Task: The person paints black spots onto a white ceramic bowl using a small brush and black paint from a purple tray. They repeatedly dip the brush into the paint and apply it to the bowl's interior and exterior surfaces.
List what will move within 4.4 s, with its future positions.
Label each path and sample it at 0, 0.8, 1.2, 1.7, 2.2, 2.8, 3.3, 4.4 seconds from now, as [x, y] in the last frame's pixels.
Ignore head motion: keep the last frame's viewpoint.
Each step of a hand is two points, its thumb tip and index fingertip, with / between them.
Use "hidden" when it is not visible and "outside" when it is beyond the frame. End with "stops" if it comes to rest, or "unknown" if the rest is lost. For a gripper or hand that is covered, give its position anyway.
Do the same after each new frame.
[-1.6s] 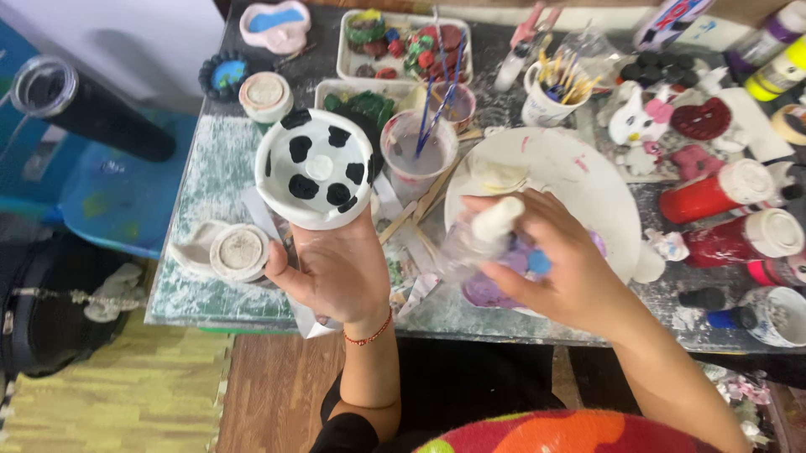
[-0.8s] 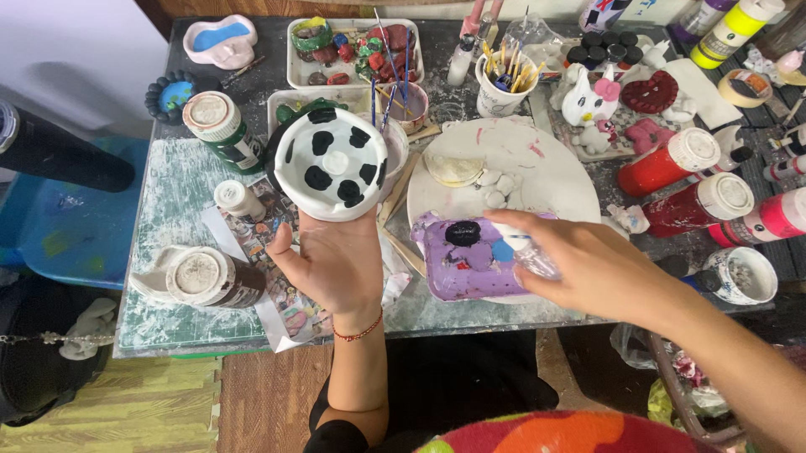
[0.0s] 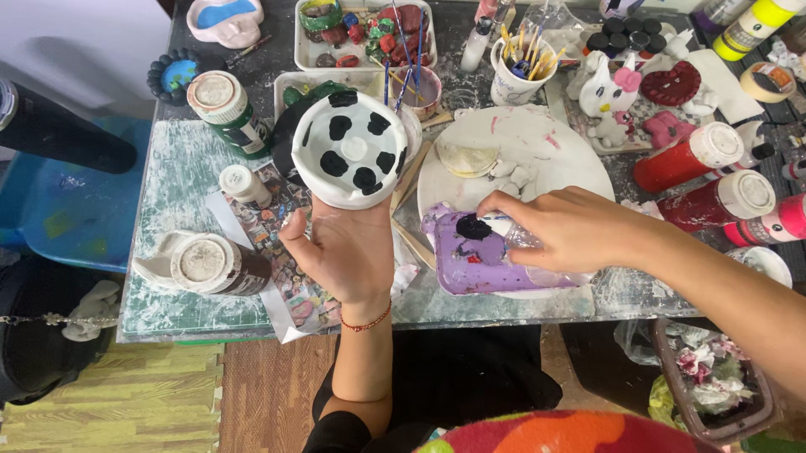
white ceramic bowl with black spots: [349, 150] [351, 147] [353, 149] [354, 148] [354, 148] [356, 147] [363, 149] [391, 147]
small clear spray bottle: [531, 244] [533, 251] [529, 253] [526, 252] [531, 247] [534, 261] [575, 125] [593, 141]
blue-handled paintbrush: hidden [500, 210] [498, 216] [495, 219] [493, 221] [495, 232] [588, 116] [554, 279]
left hand: [291, 211]/[328, 137] [291, 209]/[329, 135] [296, 209]/[331, 137] [296, 209]/[333, 137] [298, 208]/[332, 137] [298, 206]/[334, 137] [304, 206]/[342, 139] [333, 201]/[372, 135]
right hand: [509, 257]/[482, 209] [497, 258]/[478, 208] [494, 262]/[478, 211] [488, 256]/[469, 204] [493, 253]/[480, 208] [495, 268]/[477, 221] [552, 149]/[588, 63] [553, 267]/[544, 261]

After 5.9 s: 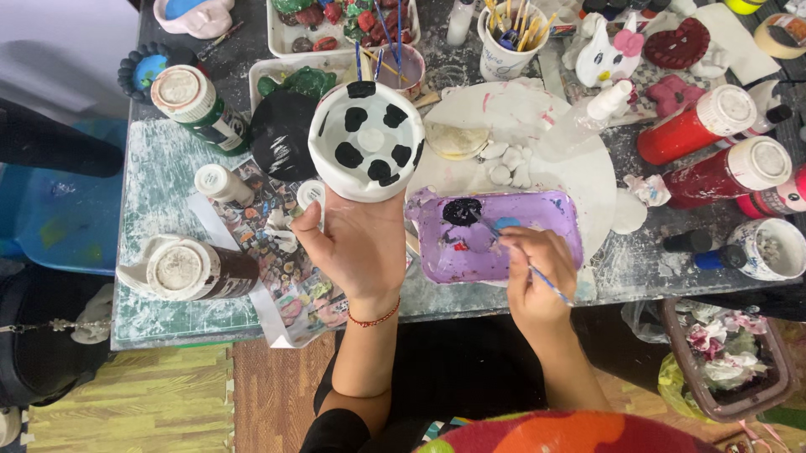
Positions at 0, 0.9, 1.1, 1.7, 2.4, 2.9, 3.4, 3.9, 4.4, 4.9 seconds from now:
blue-handled paintbrush: [525, 263] [531, 251] [536, 250] [548, 250] [533, 250] [525, 255] [527, 252] [525, 253] stops
right hand: [512, 240]/[508, 238] [526, 239]/[517, 240] [536, 237]/[525, 239] [546, 233]/[536, 235] [527, 234]/[516, 235] [514, 243]/[510, 242] [518, 241]/[511, 240] [513, 242]/[509, 243] [504, 245]/[505, 243] [505, 245]/[507, 245]

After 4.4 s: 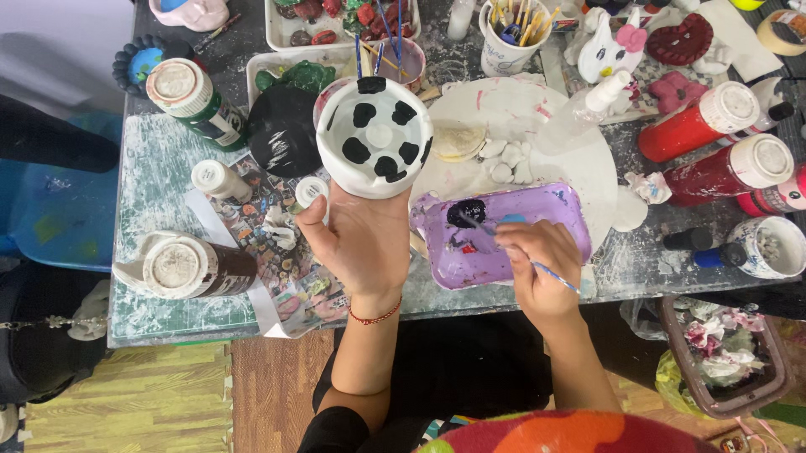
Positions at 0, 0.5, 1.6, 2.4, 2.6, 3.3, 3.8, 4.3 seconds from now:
blue-handled paintbrush: [521, 253] [522, 255] [550, 243] [529, 249] [535, 258] [534, 252] [536, 250] [528, 255]
right hand: [504, 242]/[505, 240] [505, 242]/[507, 242] [549, 228]/[533, 231] [520, 235]/[517, 234] [525, 239]/[517, 240] [525, 235]/[519, 235] [528, 237]/[520, 235] [512, 242]/[519, 243]

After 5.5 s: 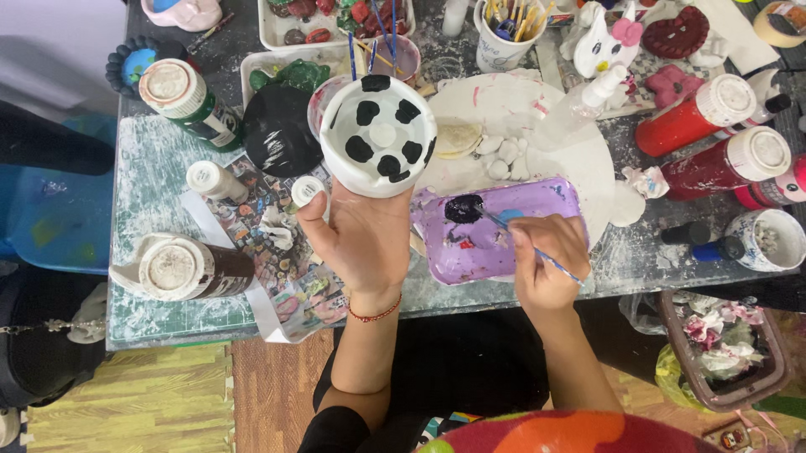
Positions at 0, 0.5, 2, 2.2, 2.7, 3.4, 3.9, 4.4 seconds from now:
white ceramic bowl with black spots: [378, 136] [388, 142] [506, 170] [509, 175] [515, 179] stops
blue-handled paintbrush: [529, 247] [535, 244] [652, 270] [633, 284] [636, 276] [646, 254] [652, 273] [652, 291]
left hand: [312, 191]/[357, 119] [308, 194]/[363, 122] [418, 177]/[496, 149] [422, 177]/[503, 154] [427, 176]/[510, 158] stops
right hand: [514, 228]/[518, 236] [521, 229]/[519, 233] [665, 272]/[667, 268] [637, 281]/[647, 275] [633, 271]/[650, 267] [664, 253]/[662, 250] [673, 275]/[683, 273] [649, 283]/[669, 276]

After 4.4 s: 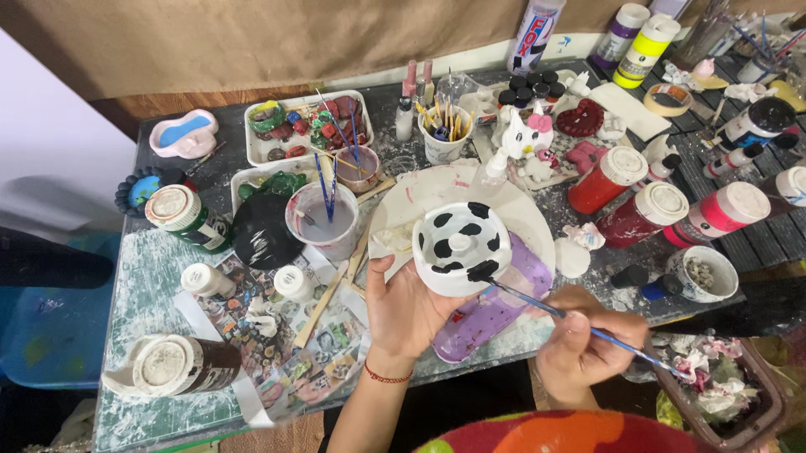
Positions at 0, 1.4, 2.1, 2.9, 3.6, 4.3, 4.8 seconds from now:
white ceramic bowl with black spots: [461, 248] [462, 250] [444, 240] [447, 247] [430, 241] [427, 249] [430, 251]
blue-handled paintbrush: [584, 328] [588, 308] [534, 342] [607, 299] [597, 282] [582, 285] [597, 310]
left hand: [387, 251]/[456, 232] [388, 252]/[457, 234] [376, 266]/[433, 225] [374, 277]/[422, 228] [375, 247]/[414, 213] [368, 259]/[387, 206] [371, 255]/[391, 204]
right hand: [577, 321]/[596, 314] [605, 307]/[614, 306] [527, 343]/[548, 339] [618, 291]/[611, 295] [625, 271]/[602, 280] [605, 276]/[581, 283] [603, 308]/[592, 298]

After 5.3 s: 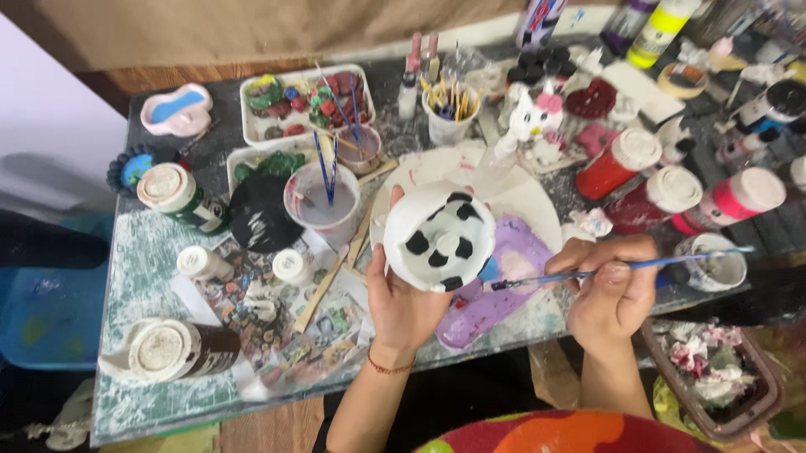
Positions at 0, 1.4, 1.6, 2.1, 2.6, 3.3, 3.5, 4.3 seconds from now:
blue-handled paintbrush: [613, 268] [600, 238] [596, 235] [603, 244] [604, 267] [598, 269] [603, 271] [580, 321]
left hand: [377, 241]/[402, 189] [378, 239]/[406, 188] [377, 238]/[406, 187] [377, 236]/[406, 184] [376, 234]/[406, 181] [378, 233]/[410, 184] [380, 233]/[411, 189] [384, 224]/[456, 195]
right hand: [618, 269]/[598, 259] [597, 232]/[582, 232] [591, 232]/[579, 231] [606, 237]/[588, 237] [607, 258]/[595, 257] [608, 257]/[591, 260] [618, 258]/[595, 266] [599, 321]/[586, 304]

